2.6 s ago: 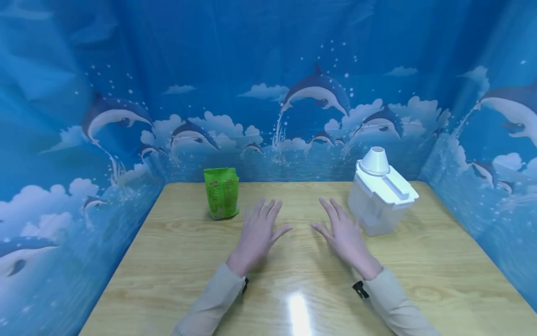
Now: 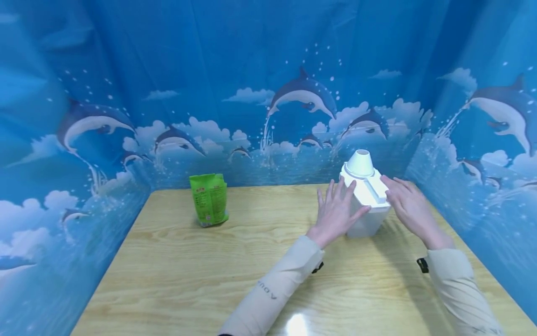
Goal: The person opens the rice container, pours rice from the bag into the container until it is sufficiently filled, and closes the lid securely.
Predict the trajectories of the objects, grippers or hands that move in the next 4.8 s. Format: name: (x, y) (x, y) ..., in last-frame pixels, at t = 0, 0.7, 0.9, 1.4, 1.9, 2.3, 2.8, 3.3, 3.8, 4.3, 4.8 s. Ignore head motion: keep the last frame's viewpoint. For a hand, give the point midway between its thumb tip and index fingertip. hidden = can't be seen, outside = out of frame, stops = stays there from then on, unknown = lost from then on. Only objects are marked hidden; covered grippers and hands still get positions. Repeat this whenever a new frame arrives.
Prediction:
white plastic rice container with lid: (365, 197) (359, 201) (358, 201) (355, 201) (349, 203) (344, 203) (339, 204) (335, 205) (332, 206) (328, 207) (323, 208)
left hand: (362, 193) (356, 197) (355, 198) (351, 199) unknown
right hand: (384, 185) (374, 193) (373, 193) (369, 194) (363, 196) (359, 196) (352, 199) (347, 201) (344, 203) (339, 204) (333, 204)

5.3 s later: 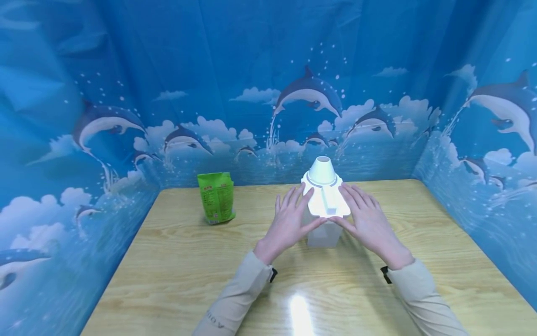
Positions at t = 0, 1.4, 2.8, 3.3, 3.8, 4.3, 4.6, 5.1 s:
white plastic rice container with lid: (325, 206) (316, 208) (304, 210) (302, 210) (298, 211) stops

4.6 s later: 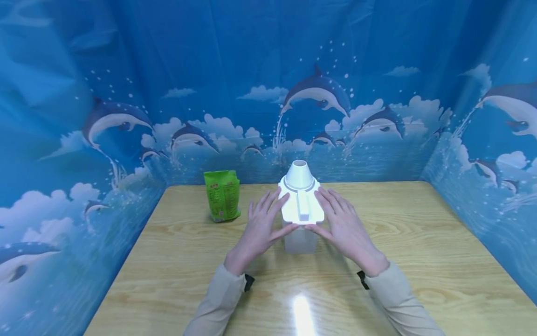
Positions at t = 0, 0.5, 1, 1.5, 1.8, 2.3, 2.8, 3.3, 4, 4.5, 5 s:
right hand: (311, 210) (311, 210) (311, 210) (301, 211) (298, 211) stops

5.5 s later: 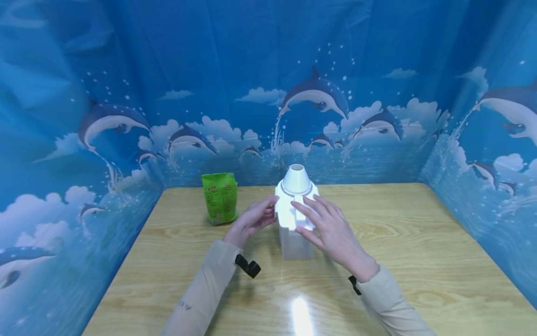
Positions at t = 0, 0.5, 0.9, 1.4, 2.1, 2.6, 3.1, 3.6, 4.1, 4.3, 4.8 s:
left hand: (279, 202) (278, 201) (278, 202) (276, 200) (279, 197) (292, 211) (296, 216) (297, 217) unknown
right hand: (293, 217) (294, 216) (294, 217) (294, 216) (294, 216) (296, 215) (298, 213) (298, 213) (302, 211) (303, 210) (322, 195)

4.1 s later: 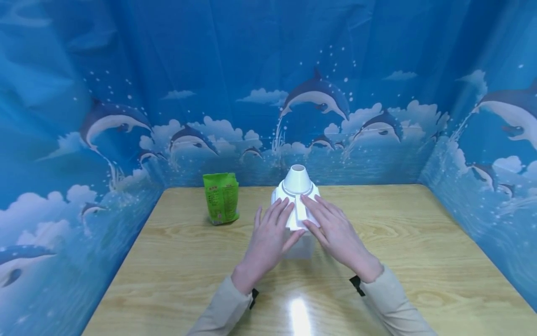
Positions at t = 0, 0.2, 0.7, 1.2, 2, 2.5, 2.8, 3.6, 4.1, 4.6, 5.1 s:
right hand: (303, 211) (304, 210) (323, 196) (324, 195) (314, 202) (315, 202) (315, 202) (314, 201) (314, 201) (319, 196) (322, 193)

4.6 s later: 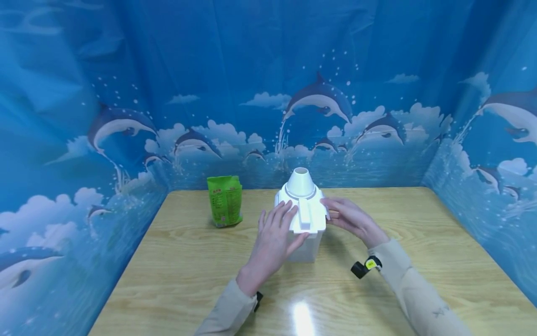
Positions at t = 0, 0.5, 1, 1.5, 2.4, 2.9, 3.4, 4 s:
right hand: (322, 199) (326, 196) (311, 214) (307, 223) stops

